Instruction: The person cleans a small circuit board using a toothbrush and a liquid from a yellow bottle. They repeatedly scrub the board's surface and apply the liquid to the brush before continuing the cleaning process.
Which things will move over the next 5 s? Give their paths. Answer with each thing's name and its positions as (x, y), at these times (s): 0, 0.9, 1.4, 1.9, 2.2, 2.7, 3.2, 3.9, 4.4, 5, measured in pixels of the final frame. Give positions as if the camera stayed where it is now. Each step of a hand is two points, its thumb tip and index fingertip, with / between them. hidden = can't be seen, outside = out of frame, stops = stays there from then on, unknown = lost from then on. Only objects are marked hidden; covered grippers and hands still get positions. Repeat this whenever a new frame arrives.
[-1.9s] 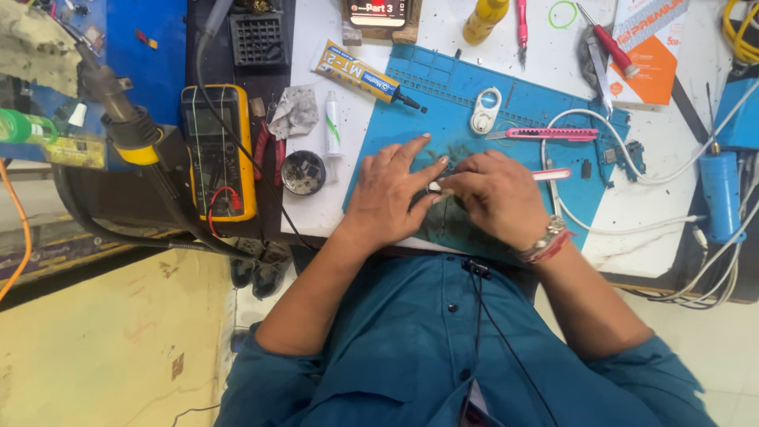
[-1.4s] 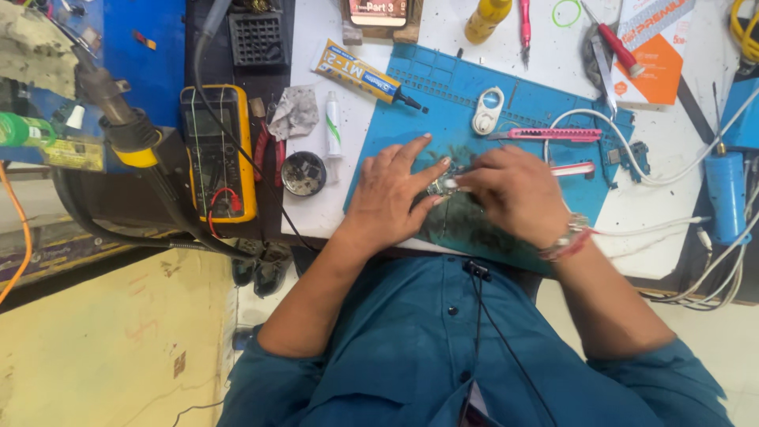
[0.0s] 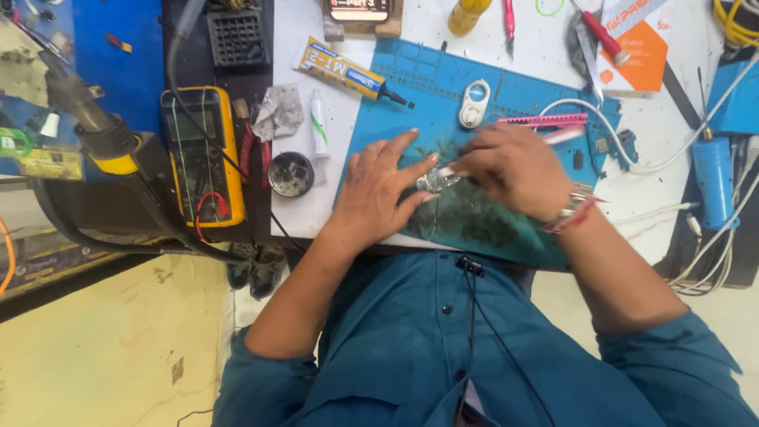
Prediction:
red and white toothbrush: (512, 151) (488, 169) (512, 161) (485, 168) (486, 166) (509, 159) (483, 171) (488, 178) (514, 161) (483, 171)
right hand: (476, 175)/(454, 169) (458, 195)/(437, 189) (468, 183)/(452, 177) (452, 191)/(434, 186) (453, 185)/(436, 182) (467, 180)/(450, 173) (454, 193)/(435, 189) (452, 196)/(434, 190) (475, 176)/(455, 171) (451, 192)/(433, 188)

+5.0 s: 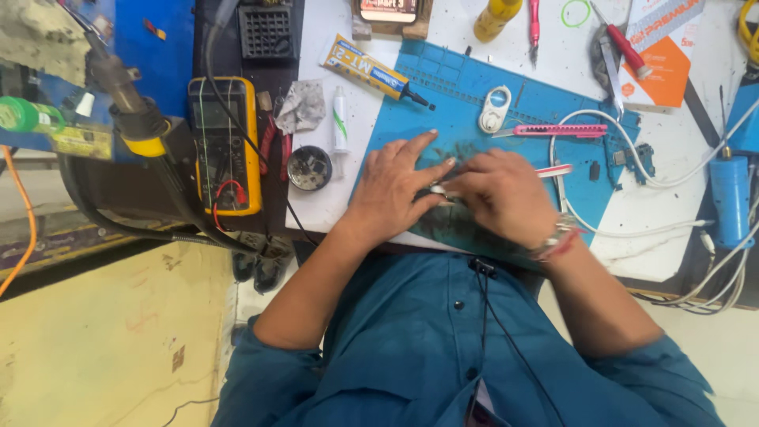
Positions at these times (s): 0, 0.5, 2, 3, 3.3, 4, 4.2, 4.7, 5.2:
red and white toothbrush: (503, 179) (528, 166) (591, 169) (603, 159) stops
pink utility knife: (557, 130) (557, 130) (554, 129) hidden hidden (547, 185) (531, 196) (509, 223) (502, 216)
left hand: (440, 203)/(452, 164) (443, 202)/(451, 163) (443, 200)/(450, 161) (441, 214)/(440, 180) (436, 225)/(436, 211) (426, 197)/(415, 197) (442, 201)/(434, 176) (440, 208)/(443, 188) (439, 207)/(442, 191)
right hand: (468, 199)/(451, 193) (487, 186)/(468, 178) (548, 157)/(539, 155) (466, 212)/(459, 200) (463, 227)/(457, 214) (545, 196)/(539, 188) (529, 197)/(524, 174) (481, 203)/(480, 190) (468, 200)/(472, 189)

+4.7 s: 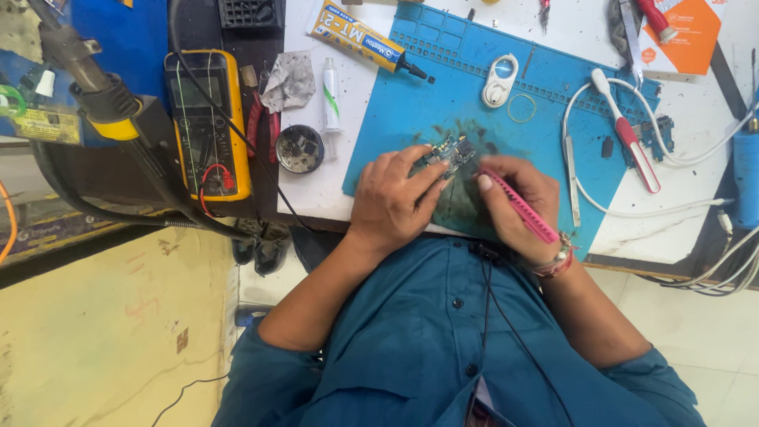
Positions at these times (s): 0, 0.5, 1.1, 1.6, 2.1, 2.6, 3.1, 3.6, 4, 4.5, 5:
pink utility knife: (516, 203) (509, 196) (503, 197) (502, 198) (505, 199) (499, 202) (513, 201) (514, 190) (497, 187) stops
left hand: (440, 187)/(443, 164) (439, 186)/(443, 168) (439, 187)/(442, 169) (439, 187)/(442, 169) (439, 187)/(443, 169) (440, 189)/(432, 140) (448, 181)/(434, 132) (446, 181)/(435, 157) stops
right hand: (486, 180)/(485, 165) (471, 177)/(475, 164) (467, 178)/(472, 166) (469, 178)/(472, 167) (470, 177)/(472, 167) (477, 175)/(479, 166) (484, 171)/(490, 166) (481, 165)/(486, 157) (464, 170)/(469, 159) stops

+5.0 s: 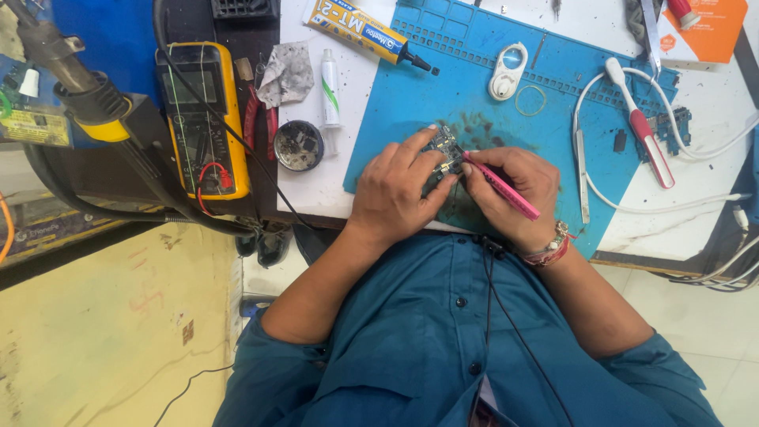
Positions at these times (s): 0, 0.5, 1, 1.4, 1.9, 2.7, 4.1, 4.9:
left hand: (450, 180)/(439, 157) (435, 188)/(436, 122) (448, 181)/(442, 150) (448, 180)/(444, 151) unknown
right hand: (468, 169)/(474, 160) (482, 161)/(490, 154) (473, 160)/(480, 150) (467, 163)/(475, 155) stops

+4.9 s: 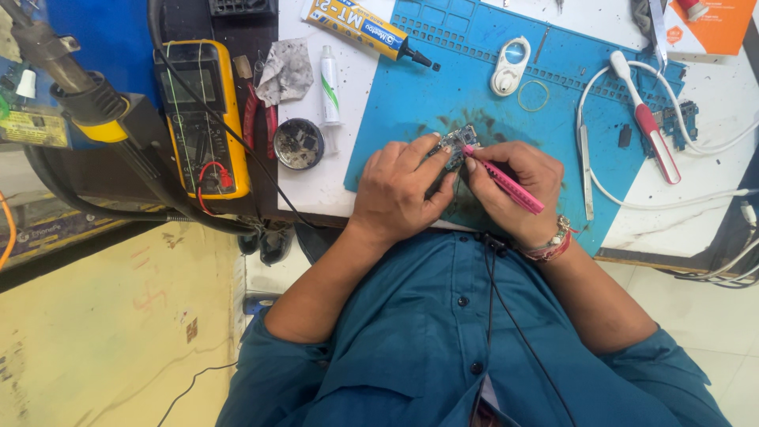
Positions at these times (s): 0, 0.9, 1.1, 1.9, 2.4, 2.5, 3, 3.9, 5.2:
left hand: (450, 178)/(446, 149) (451, 177)/(446, 150) (451, 177)/(446, 149) (451, 178)/(446, 149) (450, 178)/(446, 149) (450, 178)/(445, 150) (450, 176)/(446, 151) (451, 178)/(446, 151) (431, 180)/(444, 154)

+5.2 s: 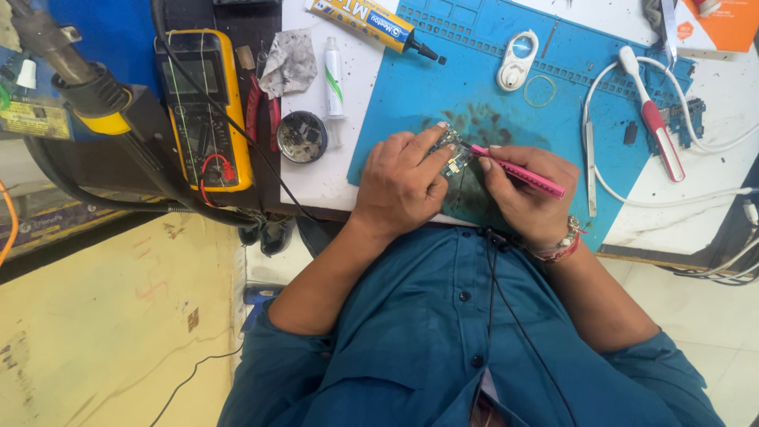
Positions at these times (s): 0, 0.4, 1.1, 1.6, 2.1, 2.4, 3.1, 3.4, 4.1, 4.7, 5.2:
small circuit board: (452, 149) (452, 151) (452, 151) (454, 149) (450, 148) (450, 148) (450, 148) (450, 148) (455, 144) (457, 136) (456, 135)
pink utility knife: (516, 171) (512, 174) (513, 171) (522, 168) (513, 185) (542, 161) (533, 152) (532, 152) (536, 152) (532, 159) (519, 164)
left hand: (436, 174)/(450, 148) (438, 175)/(450, 148) (437, 174)/(450, 148) (438, 173)/(452, 147) (447, 187)/(448, 177) (439, 170)/(437, 164) (413, 141)/(404, 142) (436, 154)/(416, 155) (456, 170)/(452, 116) (450, 166)/(448, 121) (449, 167)/(447, 143)
right hand: (486, 160)/(494, 151) (483, 162)/(491, 154) (485, 159)/(491, 152) (493, 155)/(502, 149) (484, 192)/(488, 176) (511, 164)/(517, 150) (506, 146)/(521, 130) (507, 145)/(521, 133) (507, 147)/(519, 130) (506, 149)/(514, 137) (492, 153)/(501, 140)

